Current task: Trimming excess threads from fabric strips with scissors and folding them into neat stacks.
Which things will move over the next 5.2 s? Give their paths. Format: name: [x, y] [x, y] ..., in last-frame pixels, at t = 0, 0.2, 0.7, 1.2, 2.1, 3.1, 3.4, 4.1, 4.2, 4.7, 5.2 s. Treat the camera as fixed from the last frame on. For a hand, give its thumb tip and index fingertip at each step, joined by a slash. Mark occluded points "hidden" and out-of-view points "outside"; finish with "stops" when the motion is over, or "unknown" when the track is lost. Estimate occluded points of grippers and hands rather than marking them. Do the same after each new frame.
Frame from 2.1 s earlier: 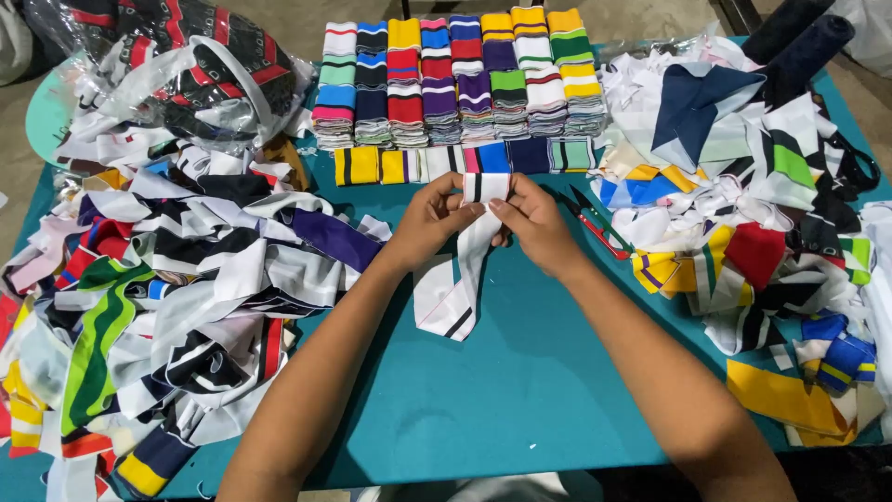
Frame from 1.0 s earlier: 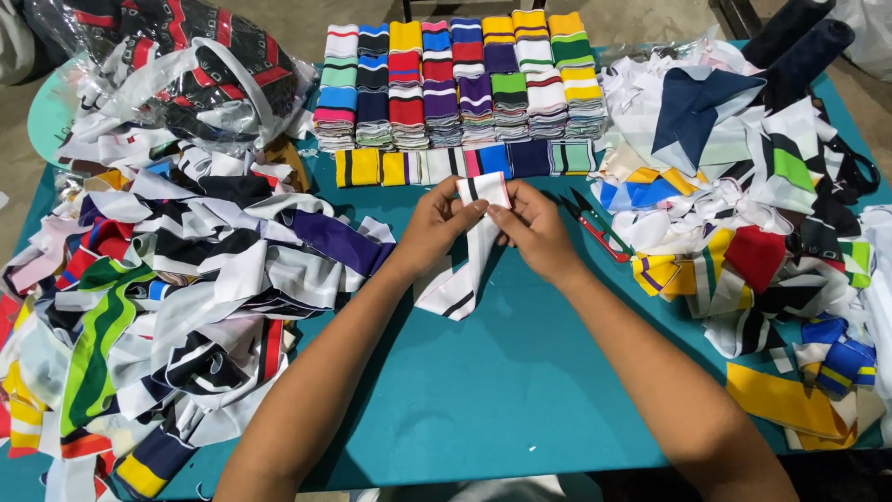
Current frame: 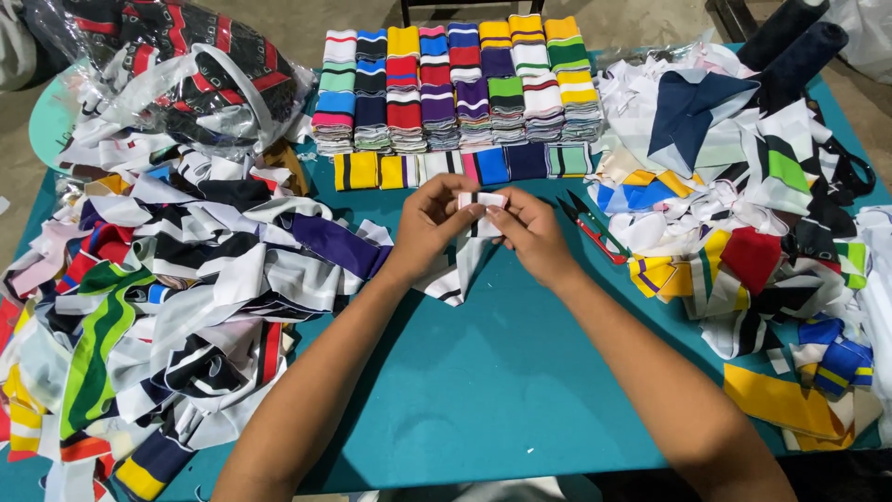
white fabric strip with thin black stripe: [471, 240] [485, 231] [483, 237] [480, 231] [484, 229] [487, 227] [485, 224] [486, 227] [486, 222] [483, 219] [485, 215]
left hand: [479, 209]/[477, 185] [479, 203]/[487, 194] [470, 202]/[482, 194] [476, 211]/[475, 206] [484, 211]/[483, 199] [471, 203]/[487, 205] [481, 205]/[486, 191] [488, 210]/[484, 204] [486, 210]/[486, 205] [457, 192]/[477, 196] [479, 208]/[477, 188]
right hand: [490, 209]/[481, 208] [504, 197]/[494, 199] [495, 202]/[486, 206] [485, 208]/[486, 201] [503, 195]/[493, 197] [516, 202]/[500, 200] [492, 203]/[482, 200] [495, 205]/[485, 196] [496, 201]/[490, 194] [505, 210]/[491, 203] [496, 205]/[490, 200]

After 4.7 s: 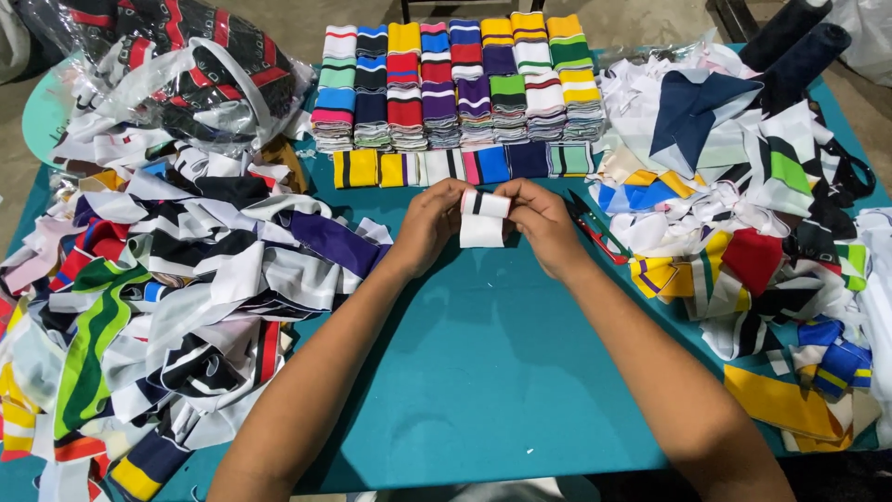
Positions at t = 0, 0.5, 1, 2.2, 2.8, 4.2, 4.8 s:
white fabric strip with thin black stripe: [484, 218] [487, 213] [486, 212] [480, 213] [460, 198] [399, 155] [398, 148]
left hand: [458, 190]/[478, 194] [480, 206]/[479, 186] [482, 204]/[482, 195] [475, 207]/[473, 194] [449, 185]/[448, 178] [382, 158]/[385, 151] [388, 153]/[393, 147]
right hand: [506, 209]/[493, 201] [497, 203]/[491, 198] [492, 208]/[489, 206] [493, 212]/[492, 206] [491, 215]/[489, 204] [487, 219]/[482, 207] [486, 221]/[482, 209]

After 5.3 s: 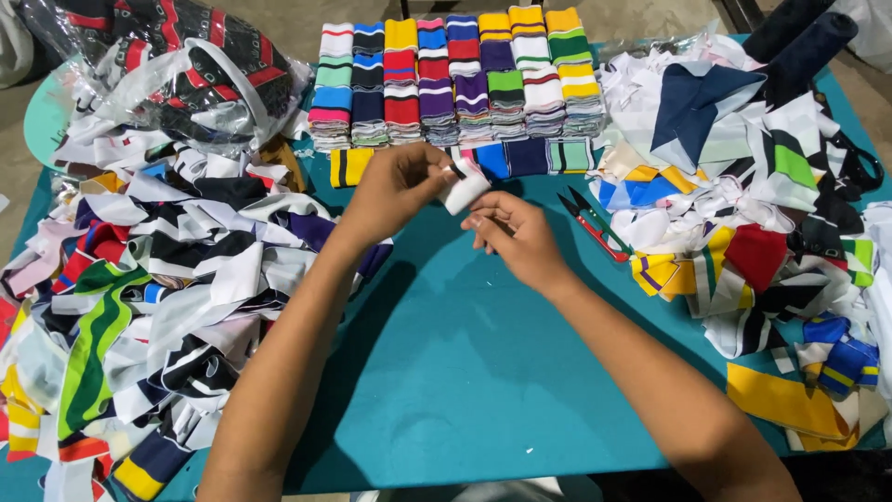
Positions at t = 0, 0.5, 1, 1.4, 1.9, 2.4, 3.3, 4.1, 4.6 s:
white fabric strip with thin black stripe: [464, 185] [474, 196] [477, 197] [425, 160] [400, 158] [399, 161] [407, 164] [407, 164] [390, 160]
left hand: [454, 179]/[458, 173] [461, 188]/[464, 185] [470, 202]/[451, 169] [424, 166]/[401, 124] [394, 166]/[382, 122] [387, 172]/[386, 131] [398, 180]/[409, 168] [390, 179]/[411, 165] [279, 234]/[238, 206]
right hand: [471, 219]/[467, 212] [487, 206]/[479, 196] [483, 208]/[481, 202] [486, 206]/[480, 200] [484, 210]/[478, 205] [483, 212]/[477, 207] stops

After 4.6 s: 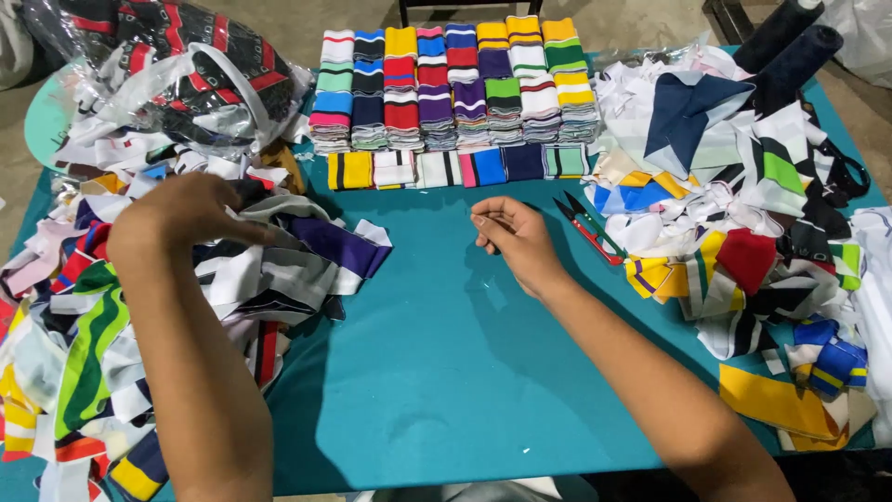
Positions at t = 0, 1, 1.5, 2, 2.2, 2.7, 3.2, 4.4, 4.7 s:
purple and white fabric strip: [339, 245] [302, 223] [272, 196] [462, 216] [432, 205] [365, 189] [337, 223] stops
left hand: [279, 239]/[239, 210] [231, 203]/[255, 182] [278, 134]/[296, 103] [457, 284]/[462, 248] [422, 241]/[424, 235] [360, 204]/[383, 201] [427, 226]/[421, 179] [479, 235]/[488, 216] [486, 257]/[472, 244]
right hand: [476, 220]/[472, 214] [472, 224]/[468, 219] [464, 233]/[461, 213] [496, 216]/[477, 212] [505, 199]/[488, 196] [503, 209]/[489, 184] [498, 192]/[498, 222] [488, 253]/[479, 219] [509, 254]/[491, 253]

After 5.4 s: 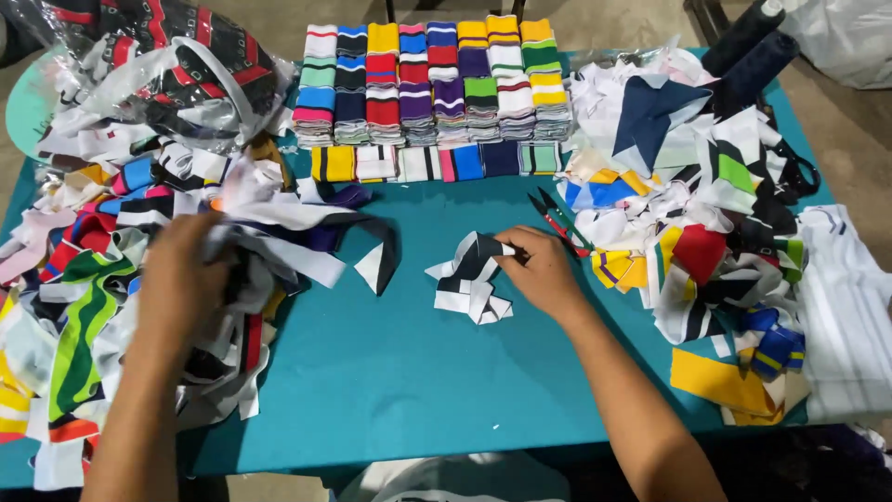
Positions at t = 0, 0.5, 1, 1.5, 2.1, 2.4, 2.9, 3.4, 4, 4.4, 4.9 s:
purple and white fabric strip: [295, 231] [210, 275] [243, 245] [243, 245] [243, 245] [243, 245] [226, 234] [233, 223] stops
white fabric strip with wide black band: [471, 279] [472, 280] [471, 281] [435, 280] [455, 314] [321, 294] [261, 281] [312, 301] stops
yellow, white and purple fabric strip: hidden hidden hidden [351, 290] [532, 251] [537, 240] [552, 247] [542, 245] [501, 224] [495, 159] [437, 146]
bunch of white and black fabric scraps: [244, 265] [190, 306] [143, 302] [143, 302] [143, 302] [143, 302] [185, 289] [146, 291] stops
left hand: [219, 263]/[222, 214] [156, 314]/[153, 263] [223, 191]/[216, 189] [347, 262]/[343, 269] [432, 315]/[436, 305] [267, 316]/[279, 295] [150, 293]/[172, 234] [507, 314]/[512, 196] [485, 200]/[504, 197] [469, 186]/[484, 118] [368, 105]/[379, 71]
right hand: [499, 255]/[486, 246] [497, 255]/[486, 248] [500, 258]/[487, 249] [431, 304]/[417, 248] [586, 143]/[577, 166] [656, 93]/[641, 112] [662, 103]/[651, 117] [635, 145]/[639, 180] [555, 111]/[524, 99] [539, 213]/[500, 210] [530, 246]/[506, 230]

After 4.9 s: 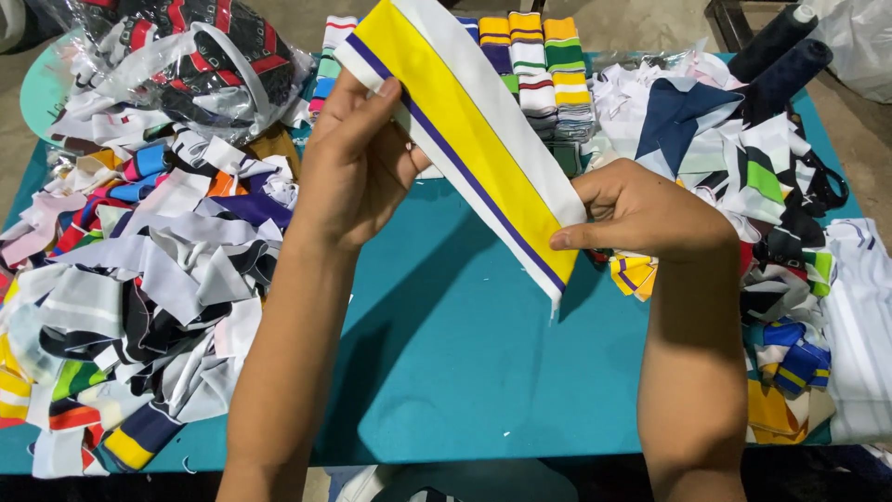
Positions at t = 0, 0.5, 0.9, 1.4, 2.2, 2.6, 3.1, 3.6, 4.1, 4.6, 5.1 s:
yellow, white and purple fabric strip: [463, 139] [456, 145] [453, 138] [556, 216] [468, 221] [509, 230] [492, 208] [490, 222] [475, 228] [461, 229] [456, 233]
left hand: [395, 92]/[408, 58] [320, 53]/[321, 13] [229, 47]/[256, 11] [286, 46]/[319, 27] [429, 154]/[444, 146] [509, 216]/[515, 228] [502, 198]/[490, 184] [501, 198]/[504, 194] [500, 209]/[486, 207] [474, 206]/[482, 171] [475, 207]/[488, 195]
right hand: [554, 247]/[528, 230] [599, 219]/[579, 210] [621, 197]/[610, 179] [620, 206]/[608, 183] [569, 237]/[553, 226] [555, 182]/[559, 164] [557, 163]/[549, 143] [523, 199]/[510, 192] [519, 192]/[508, 180] [532, 181]/[517, 212] [572, 231]/[587, 218]

